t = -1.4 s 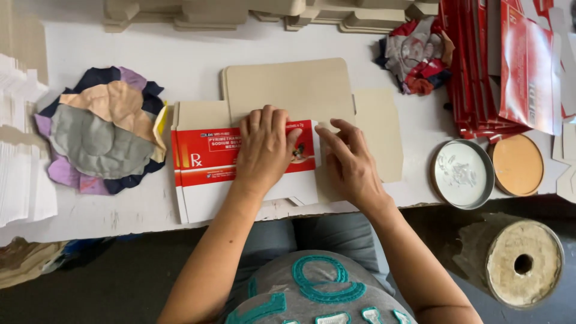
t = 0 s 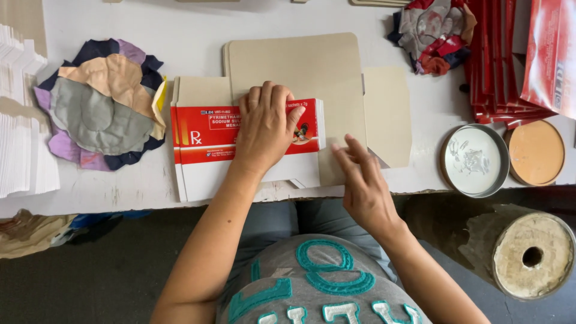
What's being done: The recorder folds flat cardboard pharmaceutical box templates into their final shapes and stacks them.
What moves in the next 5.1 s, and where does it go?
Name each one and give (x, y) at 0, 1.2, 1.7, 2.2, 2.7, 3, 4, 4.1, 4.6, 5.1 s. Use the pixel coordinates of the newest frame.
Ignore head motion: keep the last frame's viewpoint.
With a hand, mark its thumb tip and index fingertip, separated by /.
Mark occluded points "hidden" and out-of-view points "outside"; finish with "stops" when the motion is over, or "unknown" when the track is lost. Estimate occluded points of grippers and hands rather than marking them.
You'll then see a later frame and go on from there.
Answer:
bundle of flat red-and-white medicine cartons: (290, 121) (268, 121) (268, 119) (267, 119) (269, 127) (266, 125) stops
left hand: (303, 110)/(288, 100) (292, 111)/(285, 108) (303, 117)/(285, 103) (304, 119)/(286, 106) (303, 125)/(288, 110) (303, 122)/(287, 106) (301, 123)/(286, 103) (301, 123)/(287, 105) (301, 127)/(284, 108) (300, 124)/(281, 81)
right hand: (355, 176)/(339, 146) (313, 140)/(322, 97) (296, 172)/(327, 95) (295, 177)/(324, 96) (297, 179)/(324, 101) (312, 146)/(324, 98) (309, 149)/(327, 99) (299, 164)/(327, 100) (293, 174)/(321, 100) (291, 173)/(318, 98)

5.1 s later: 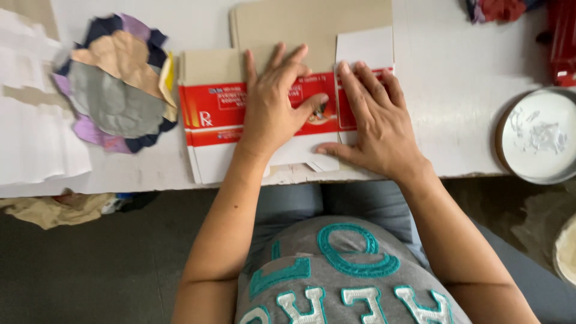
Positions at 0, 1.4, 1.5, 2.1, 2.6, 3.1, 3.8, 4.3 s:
round patchwork cloth pad (grey, peach, purple): (115, 85) (285, 121) (285, 122) (286, 178) (103, 73) stops
bundle of flat red-and-white medicine cartons: (290, 97) (290, 100) (290, 98) (290, 99) (287, 99) (309, 119) (333, 119) (321, 135)
left hand: (326, 98)/(304, 49) (323, 110)/(323, 78) (324, 114)/(321, 94) (322, 174)/(329, 160) (198, 112)/(171, 94) (228, 151)/(198, 120) (198, 160)/(180, 151) (219, 147)/(208, 128)
right hand: (315, 153)/(346, 66) (351, 111)/(350, 68) (352, 113)/(351, 69) (352, 113)/(352, 69) (358, 108)/(363, 66) (395, 109)/(437, 45) (426, 115)/(488, 31) (405, 117)/(469, 43)

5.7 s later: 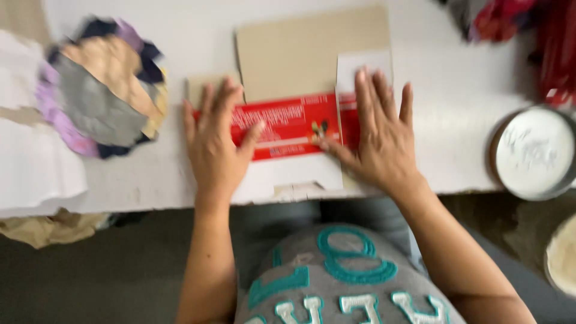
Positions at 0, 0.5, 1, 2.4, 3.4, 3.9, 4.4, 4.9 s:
bundle of flat red-and-white medicine cartons: (292, 112) (284, 101) hidden hidden hidden hidden hidden hidden
red-and-white medicine carton template: hidden outside (312, 103) (307, 117) (320, 116) (310, 117) stops
left hand: (262, 123)/(239, 95) (244, 109)/(213, 68) (160, 105)/(153, 71) (325, 103)/(319, 87) (336, 106)/(325, 91) (331, 107)/(322, 90) stops
right hand: (321, 146)/(364, 76) outside (351, 162)/(332, 138) (409, 152)/(450, 123) (381, 140)/(383, 113) (356, 119)/(342, 95) (364, 165)/(344, 143) (498, 171)/(538, 150)

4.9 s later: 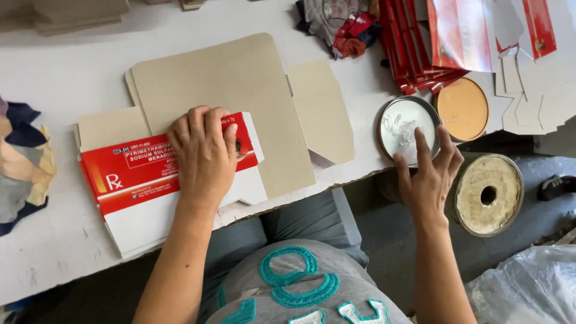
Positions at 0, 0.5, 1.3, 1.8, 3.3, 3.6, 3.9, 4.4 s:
round patchwork cloth pad (grey, peach, purple): (20, 167) (20, 167) (20, 167) (20, 167) (20, 167) (20, 167) (20, 167) (28, 144)
red-and-white medicine carton template: (214, 144) (230, 137) (221, 133) (222, 133) (198, 138) (201, 137) (202, 137) (208, 138)
left hand: (235, 127)/(222, 114) (239, 123)/(226, 112) (236, 124)/(221, 111) (233, 123)/(220, 111) (248, 129)/(222, 110) (269, 149)/(241, 108) (282, 194)/(264, 177) (41, 133)/(22, 111)
right hand: (395, 154)/(417, 131) (372, 147)/(386, 126) (257, 133)/(237, 115) (306, 164)/(288, 147) (240, 184)/(250, 102) (267, 134)/(250, 102) (269, 133)/(254, 97) (273, 133)/(262, 95)

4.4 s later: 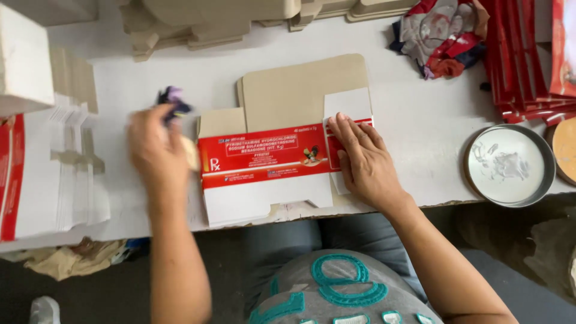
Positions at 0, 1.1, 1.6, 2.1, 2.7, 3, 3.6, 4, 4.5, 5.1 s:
round patchwork cloth pad (grey, peach, purple): (167, 131) (152, 140) stops
red-and-white medicine carton template: (288, 144) (279, 142) (286, 143) (276, 142) hidden hidden hidden hidden hidden hidden
red-and-white medicine carton template: hidden hidden hidden hidden (288, 137) (298, 136) (302, 139) (294, 150) (292, 146) (308, 144)
left hand: (176, 124)/(170, 107) (282, 147)/(287, 128) (336, 167)/(321, 120) (328, 167)/(310, 123) (205, 143)/(202, 125) (209, 136)/(208, 122) (256, 148)/(234, 132) (313, 131)/(311, 117) (314, 133)/(307, 120) (320, 130)/(312, 124)
right hand: (345, 148)/(341, 112) (327, 156)/(329, 119) (333, 61)/(334, 17) unknown

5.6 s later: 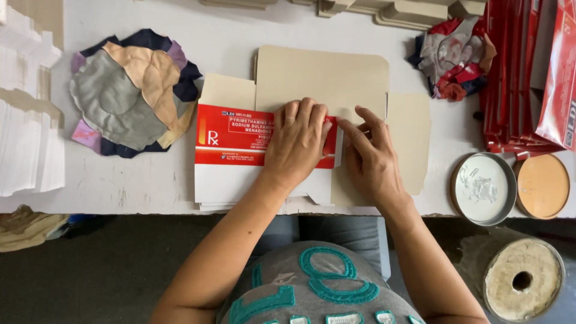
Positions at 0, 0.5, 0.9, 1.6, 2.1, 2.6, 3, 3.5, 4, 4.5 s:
round patchwork cloth pad (grey, peach, purple): (134, 94) (134, 94) (134, 94) (134, 94) (134, 94) (134, 94) (136, 88) (285, 145) (281, 189) (138, 92)
red-and-white medicine carton template: (311, 131) (312, 131) (312, 131) (292, 130) (292, 133) (291, 130) (301, 130) (307, 134) (303, 133) (303, 131)
left hand: (330, 124)/(322, 112) (330, 123)/(322, 115) (327, 123)/(319, 115) (323, 122)/(319, 114) (328, 128)/(320, 117) (331, 125)/(320, 113) (190, 86)/(178, 59) (331, 139)/(332, 119) (332, 194)/(330, 176) (239, 119)/(260, 86)
right hand: (353, 141)/(342, 120) (355, 186)/(338, 166) (353, 186)/(337, 167) (356, 152)/(375, 112) (325, 164)/(354, 112) (313, 179)/(355, 108) (352, 149)/(363, 113) (352, 151)/(363, 114) (351, 150)/(360, 116) (324, 168)/(365, 110)

